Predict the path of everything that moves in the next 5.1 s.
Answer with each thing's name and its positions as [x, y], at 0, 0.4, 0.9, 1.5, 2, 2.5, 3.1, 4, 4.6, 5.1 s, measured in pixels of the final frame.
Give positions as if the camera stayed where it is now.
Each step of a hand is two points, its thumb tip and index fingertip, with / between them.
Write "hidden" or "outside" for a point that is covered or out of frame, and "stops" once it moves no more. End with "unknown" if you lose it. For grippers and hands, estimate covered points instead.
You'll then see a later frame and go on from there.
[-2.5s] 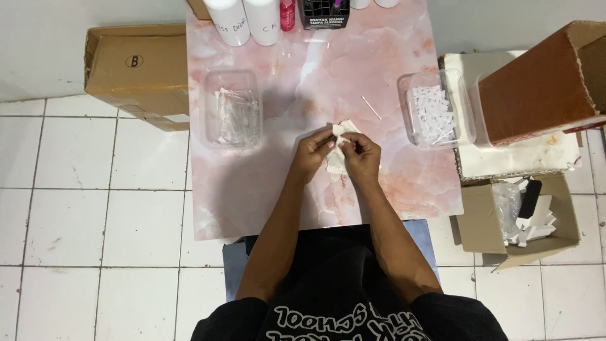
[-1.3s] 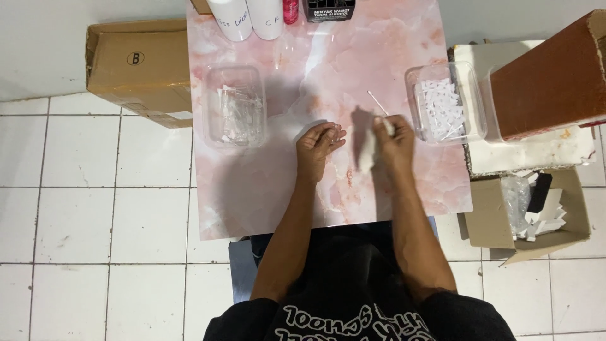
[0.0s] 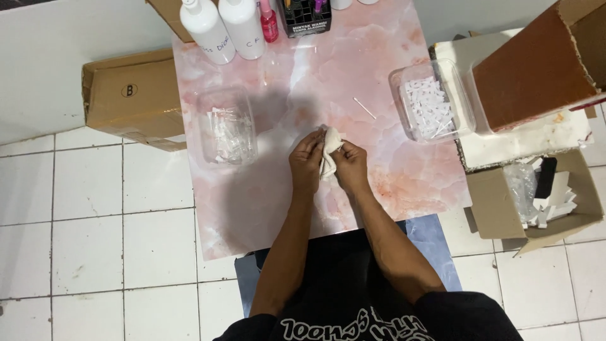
white cotton swab: [365, 108] [365, 108] [361, 105] [350, 125] [342, 139] [343, 142] [336, 146] [337, 145] [335, 147] [335, 150]
small clear glass vial: [322, 133] [312, 138] [334, 148] [330, 144] [329, 146] [330, 145] [327, 143] stops
left hand: [323, 141]/[321, 130] [319, 139]/[312, 131] [340, 152]/[334, 142] [333, 147]/[330, 134] [332, 146]/[332, 135] [336, 149]/[327, 139] [327, 144]/[326, 134] [322, 145]/[321, 134] [332, 150]/[325, 136] [325, 146]/[321, 134]
right hand: [328, 147]/[326, 142] [339, 153]/[337, 148] [365, 111]/[369, 111] [342, 129]/[344, 125] [335, 136]/[339, 121] [349, 143]/[345, 136] [340, 151]/[337, 147] [343, 146]/[341, 146] [337, 149]/[335, 147] [336, 152]/[334, 153]

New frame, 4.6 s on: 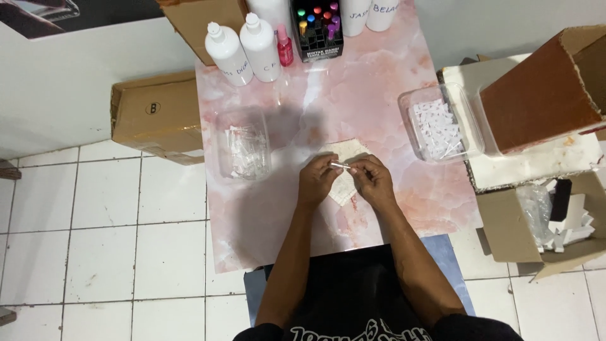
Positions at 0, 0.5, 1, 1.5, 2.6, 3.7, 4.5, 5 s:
left hand: [342, 168]/[335, 155] [335, 165]/[331, 153] [337, 167]/[338, 163] [336, 168]/[335, 156] [341, 166]/[346, 159] [338, 158]/[344, 165] [338, 162]/[345, 164] [336, 166]/[341, 160]

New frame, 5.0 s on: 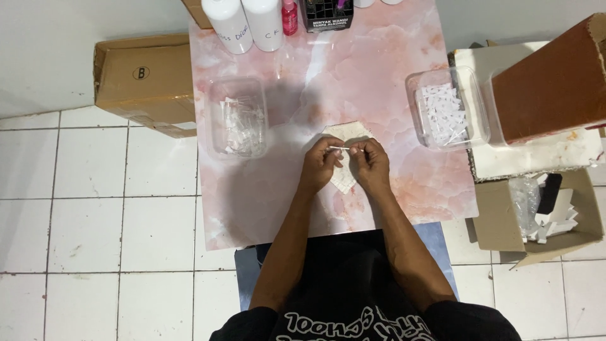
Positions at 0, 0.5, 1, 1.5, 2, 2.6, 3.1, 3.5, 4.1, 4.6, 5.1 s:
white cotton swab: [343, 148] [351, 149] [354, 147] [356, 151] [346, 149] [346, 152] [349, 148] [341, 147] [384, 145] stops
small clear glass vial: [340, 152] [339, 149] [339, 146] [344, 150] [341, 153] [339, 150] [337, 147] [338, 149] [332, 140] [342, 149] [343, 143]
left hand: [338, 149]/[343, 142] [333, 139]/[342, 147] [333, 137]/[340, 147] [344, 137]/[342, 159] [338, 151]/[343, 143] [333, 142]/[340, 144] [337, 148]/[337, 139] [337, 149]/[338, 139] [338, 145]/[330, 130] [349, 151]/[349, 143] [348, 156]/[345, 129]
right hand: [350, 147]/[348, 149] [360, 146]/[357, 149] [363, 146]/[360, 148] [355, 150]/[354, 150] [353, 148]/[352, 151] [350, 149]/[349, 152] [356, 150]/[351, 156] [351, 147]/[347, 148] [384, 146]/[383, 145] [392, 149]/[398, 149] [391, 156]/[394, 149]

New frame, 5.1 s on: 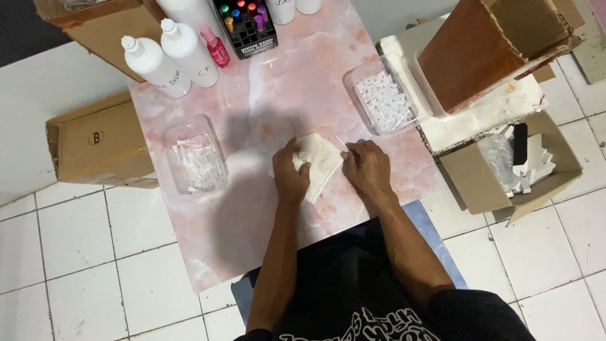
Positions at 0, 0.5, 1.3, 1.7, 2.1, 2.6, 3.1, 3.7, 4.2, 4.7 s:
small white cap: hidden hidden hidden [403, 78] [358, 101] [322, 109] [302, 148] [296, 159] stops
left hand: [308, 164]/[295, 141] [357, 126]/[357, 122] [382, 100]/[389, 92] [399, 73]/[409, 67] [357, 104]/[363, 96] [282, 127]/[284, 126] [312, 166]/[289, 144] [307, 163]/[299, 154] [306, 165]/[300, 155] [305, 164]/[302, 158]
right hand: [345, 154]/[348, 147] [387, 113]/[387, 109] [392, 101]/[388, 97] [406, 73]/[408, 56] [359, 98]/[364, 89] [321, 114]/[321, 105] [303, 147]/[302, 145] [298, 161]/[295, 159] stops

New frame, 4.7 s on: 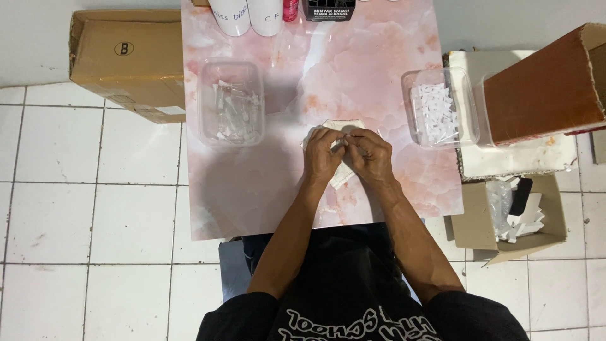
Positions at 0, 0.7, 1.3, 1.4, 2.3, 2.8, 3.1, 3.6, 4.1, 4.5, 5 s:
small clear glass vial: [337, 144] [338, 143] [340, 141] [337, 139] [272, 111] hidden hidden hidden hidden hidden hidden
small white cap: [345, 138] [344, 138] [345, 136] [341, 136] [270, 105] hidden hidden hidden hidden hidden hidden
clear plastic tub of capped vials: [232, 103] [232, 103] [232, 103] [232, 103] [232, 103] [230, 100] [237, 99] [235, 93] [237, 80] [237, 70] [237, 68]
left hand: [343, 147]/[345, 140] [345, 141]/[345, 140] [344, 144]/[345, 132] [345, 143]/[345, 127] [271, 115]/[270, 111] [219, 126]/[199, 109] [216, 132]/[205, 107] [202, 113]/[203, 91] [206, 98]/[186, 80] [209, 80]/[187, 56] [205, 66]/[180, 50]
right hand: [348, 140]/[346, 140] [346, 139]/[347, 144] [347, 140]/[349, 130] [354, 137]/[348, 129] [276, 107]/[274, 95] [237, 109]/[235, 104] [236, 114]/[231, 108] [228, 121]/[231, 117] [240, 113]/[240, 112] [232, 97]/[231, 101] [228, 92]/[226, 76]

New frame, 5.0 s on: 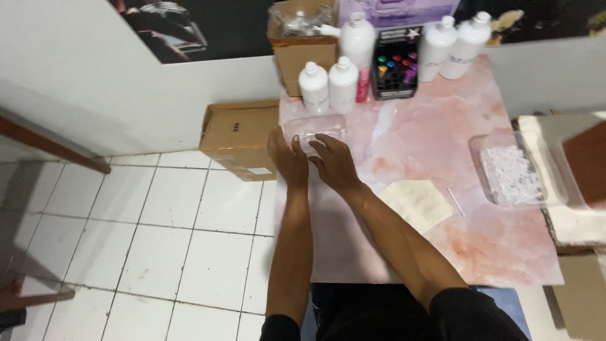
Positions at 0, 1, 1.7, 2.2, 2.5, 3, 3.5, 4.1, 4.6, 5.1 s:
small clear glass vial: hidden hidden hidden hidden hidden hidden outside [535, 136] [403, 194] [390, 191]
left hand: [294, 135]/[278, 126] [577, 150]/[579, 149] outside outside outside outside outside [554, 142]/[539, 125] [407, 193]/[399, 185] [394, 192]/[392, 184]
right hand: [311, 154]/[310, 142] outside outside outside outside outside outside [524, 142]/[535, 132] [402, 199]/[403, 186] [420, 197]/[430, 188]

